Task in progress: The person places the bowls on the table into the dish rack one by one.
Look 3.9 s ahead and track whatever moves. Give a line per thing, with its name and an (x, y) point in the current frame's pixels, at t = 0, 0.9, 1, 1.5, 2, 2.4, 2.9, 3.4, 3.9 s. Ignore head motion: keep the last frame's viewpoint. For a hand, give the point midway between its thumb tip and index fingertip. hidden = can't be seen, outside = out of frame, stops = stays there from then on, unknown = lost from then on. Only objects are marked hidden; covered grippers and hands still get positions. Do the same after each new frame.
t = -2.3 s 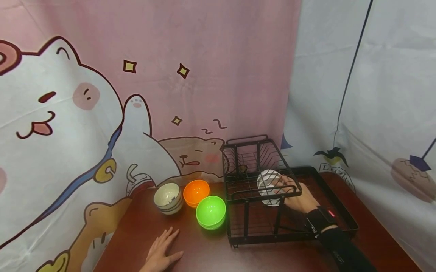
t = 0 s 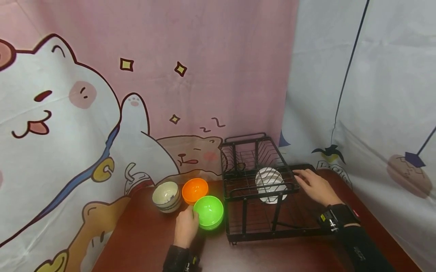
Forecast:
green plastic bowl: (208, 211) (192, 176) (191, 168) (189, 155) (220, 145) (241, 155) (244, 154) (279, 141) (305, 150)
left hand: (193, 216) (175, 182) (173, 175) (172, 157) (201, 143) (221, 151) (227, 151) (214, 167) (183, 213)
right hand: (296, 176) (301, 157) (303, 149) (304, 141) (261, 132) (246, 147) (251, 146) (286, 134) (313, 144)

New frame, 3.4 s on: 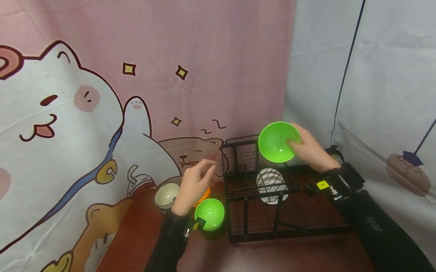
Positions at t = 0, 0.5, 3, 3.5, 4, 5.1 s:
green plastic bowl: (279, 142) (305, 150) hidden hidden hidden (277, 199)
left hand: (215, 168) (184, 213) (184, 237) (184, 237) (184, 237) (193, 219)
right hand: (285, 134) (313, 144) unknown

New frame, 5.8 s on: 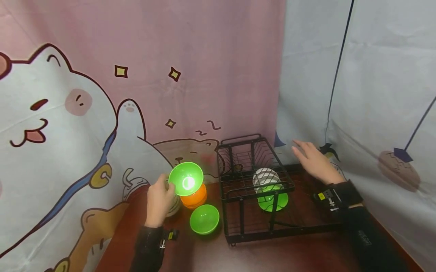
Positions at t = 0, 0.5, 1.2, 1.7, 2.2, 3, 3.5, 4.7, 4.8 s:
green plastic bowl: (186, 178) (189, 170) (236, 163) (241, 166) (242, 165) (279, 151) (299, 157) (288, 192) (285, 194)
left hand: (168, 182) (172, 170) (217, 160) (223, 163) (226, 163) (188, 223) (189, 240) stops
right hand: (294, 146) (293, 138) (253, 147) (247, 153) (248, 150) (286, 137) (309, 145) (291, 182) (289, 185)

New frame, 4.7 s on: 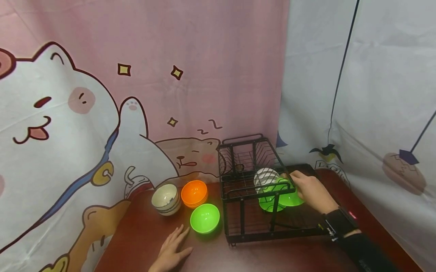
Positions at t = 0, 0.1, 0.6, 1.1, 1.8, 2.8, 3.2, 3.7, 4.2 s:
green plastic bowl: (290, 193) (287, 195) (277, 205) stops
green plastic bowl: (205, 218) (205, 218) (205, 218) (205, 218) (205, 218) (205, 218) (205, 218) (202, 219) (192, 214)
left hand: (190, 242) (190, 242) (189, 242) (189, 241) (190, 241) (186, 232) (193, 220) (191, 226) (179, 218)
right hand: (293, 182) (291, 186) (281, 200) (273, 202) (274, 200) (280, 199) (298, 175) (310, 173) (311, 169)

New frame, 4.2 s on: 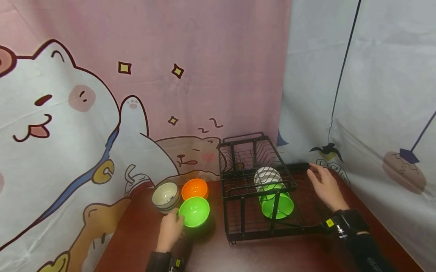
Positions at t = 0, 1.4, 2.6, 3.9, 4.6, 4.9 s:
green plastic bowl: (193, 212) (225, 157) (246, 156) (304, 181) (289, 199) (284, 203)
left hand: (180, 216) (208, 157) (222, 159) (191, 234) stops
right hand: (312, 167) (250, 141) (256, 150) (317, 173) (295, 189) (289, 202)

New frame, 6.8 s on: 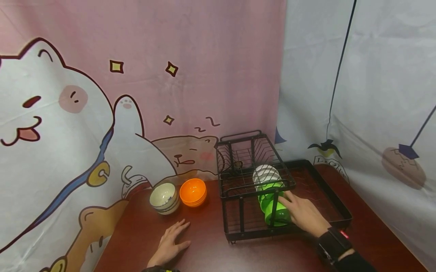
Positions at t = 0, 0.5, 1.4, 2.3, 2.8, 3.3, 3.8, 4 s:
cream ceramic bowl with blue pattern: (163, 196) (163, 196) (163, 196) (163, 195) (159, 177) (173, 147) (199, 142) (214, 140)
left hand: (189, 236) (188, 236) (147, 199) (146, 204) (139, 182) (153, 151) (180, 142) (195, 140)
right hand: (285, 206) (281, 208) (297, 166) (298, 169) (296, 153) (282, 121) (262, 119) (240, 125)

